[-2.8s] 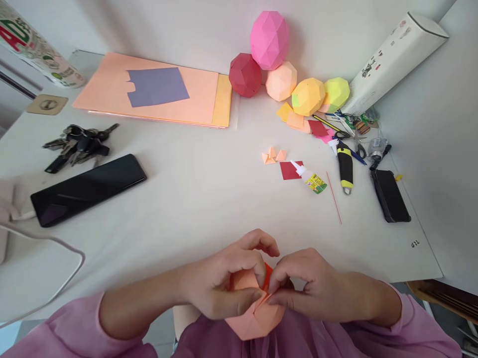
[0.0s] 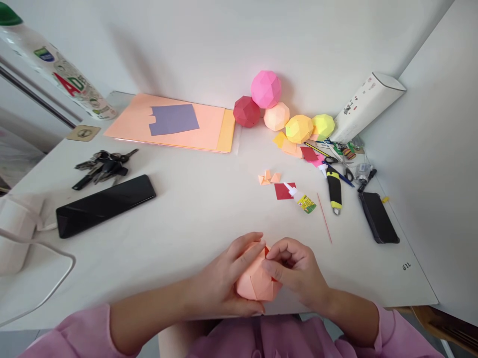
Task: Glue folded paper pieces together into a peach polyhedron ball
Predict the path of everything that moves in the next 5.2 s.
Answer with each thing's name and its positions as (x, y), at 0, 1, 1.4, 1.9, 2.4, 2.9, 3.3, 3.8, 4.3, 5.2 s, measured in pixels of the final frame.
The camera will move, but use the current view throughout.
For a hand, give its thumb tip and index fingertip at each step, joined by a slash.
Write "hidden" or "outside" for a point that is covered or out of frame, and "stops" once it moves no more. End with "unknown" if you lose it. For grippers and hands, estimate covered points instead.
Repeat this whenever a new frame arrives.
peach paper polyhedron ball with an opening: (258, 273) (258, 260) stops
left hand: (262, 316)/(267, 244) (258, 289)/(260, 236) (259, 288)/(261, 237) (259, 289)/(261, 238) (258, 289)/(260, 237) (259, 289)/(261, 238) (259, 290)/(261, 238) (259, 289)/(261, 238) (258, 288)/(262, 238) (261, 289)/(267, 245)
right hand: (264, 263)/(269, 263) (275, 247)/(271, 249) (266, 258)/(269, 251) (267, 259)/(269, 252) (266, 260)/(268, 252) (267, 259)/(269, 252) (266, 259)/(268, 252) (266, 259)/(268, 252) (266, 260)/(268, 252) (262, 264)/(265, 259)

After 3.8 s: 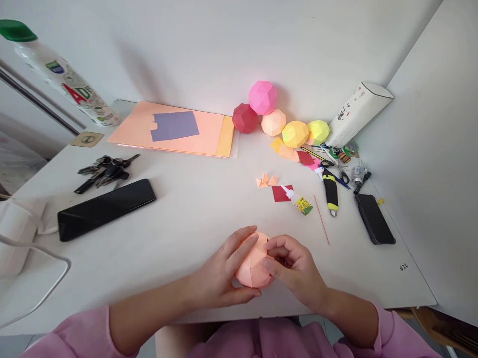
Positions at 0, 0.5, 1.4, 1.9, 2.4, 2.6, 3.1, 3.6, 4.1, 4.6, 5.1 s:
peach paper polyhedron ball with an opening: (255, 261) (255, 261) (256, 263) (255, 261) (259, 250) (257, 246) (255, 243) (248, 247) (250, 252) (253, 251) (254, 252)
left hand: (257, 290)/(258, 238) (256, 289)/(259, 238) (259, 290)/(264, 244) (258, 286)/(260, 241) (258, 273)/(261, 242) (257, 270)/(248, 219) (256, 266)/(247, 215) (255, 265)/(249, 220) (249, 266)/(258, 235) (257, 276)/(262, 242) (257, 274)/(263, 242)
right hand: (264, 259)/(266, 252) (264, 259)/(266, 252) (260, 263)/(263, 259) (259, 265)/(264, 254) (272, 237)/(269, 240) (276, 234)/(272, 241) (265, 247)/(273, 248) (261, 260)/(266, 252) (259, 258)/(261, 265) (259, 257)/(264, 265) (262, 254)/(266, 263)

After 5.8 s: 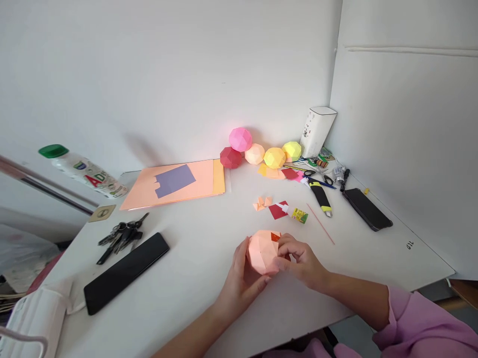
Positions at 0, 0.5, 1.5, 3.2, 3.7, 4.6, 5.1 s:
left hand: (265, 274)/(249, 237) (264, 272)/(250, 240) (264, 274)/(249, 238) (262, 269)/(249, 235) (262, 271)/(247, 233) (241, 247)/(250, 233) (262, 276)/(242, 233)
right hand: (274, 260)/(285, 268) (270, 270)/(278, 277) (270, 266)/(279, 273) (282, 265)/(273, 265) (280, 239)/(267, 229) (278, 258)/(268, 247) (273, 260)/(272, 267)

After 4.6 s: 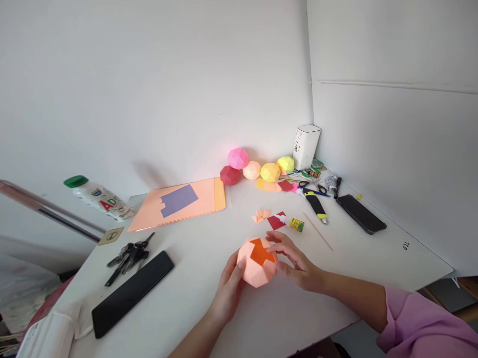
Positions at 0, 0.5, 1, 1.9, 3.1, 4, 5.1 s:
peach paper polyhedron ball with an opening: (258, 262) (261, 267) (262, 265) (267, 275) (258, 263) stops
left hand: (241, 257)/(250, 243) (263, 284)/(242, 245) (262, 278)/(248, 245) (274, 300)/(250, 247) (235, 254)/(242, 263) (231, 252)/(237, 259) (230, 246)/(234, 255)
right hand: (276, 264)/(266, 255) (272, 267)/(272, 274) (274, 261)/(272, 271) (277, 246)/(269, 248) (282, 240)/(277, 241) (270, 234)/(266, 232) (261, 219)/(256, 221)

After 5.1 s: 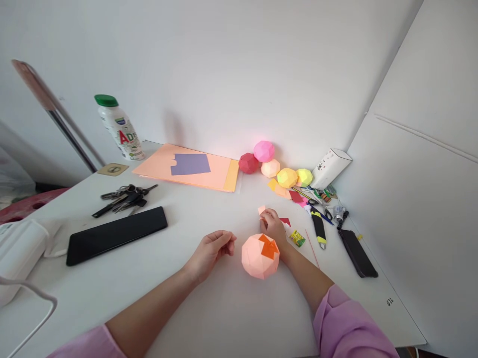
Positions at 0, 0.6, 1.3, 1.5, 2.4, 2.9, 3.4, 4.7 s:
small folded peach paper piece: (264, 211) (261, 210) (254, 281) (249, 283) (248, 295) (257, 300) (254, 286) (256, 288)
small glue bottle with yellow-green label: (295, 236) (295, 236) (295, 236) (295, 236) (292, 235) (306, 222) (301, 239) (290, 243)
left hand: (233, 233)/(233, 243) (232, 233)/(221, 252) (248, 285)/(257, 266) (251, 289)/(253, 292) (254, 300)/(245, 305) (254, 305)/(259, 306) (250, 286)/(255, 289) (251, 287)/(257, 287)
right hand: (263, 220)/(258, 219) (265, 216)/(260, 219) (262, 269)/(266, 278) (255, 271)/(260, 281) (296, 240)/(290, 229) (305, 226)/(298, 218) (301, 240)/(299, 231) (284, 252)/(286, 236)

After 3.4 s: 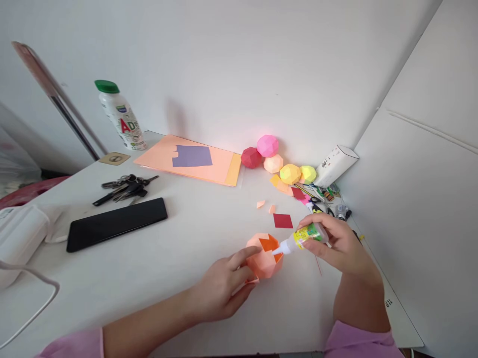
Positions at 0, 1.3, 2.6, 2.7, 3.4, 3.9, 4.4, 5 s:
small folded peach paper piece: (253, 281) (254, 284) (254, 284) (254, 284) (255, 285) (255, 285) (251, 269) (250, 279)
small glue bottle with yellow-green label: (303, 237) (292, 241) (291, 240) (293, 242) (289, 240) (295, 237) (305, 244) (289, 250)
right hand: (303, 238)/(301, 228) (285, 250)/(288, 233) (286, 251)/(287, 233) (287, 252)/(287, 234) (285, 250)/(285, 232) (287, 243)/(291, 228) (315, 250)/(309, 229) (298, 256)/(291, 237)

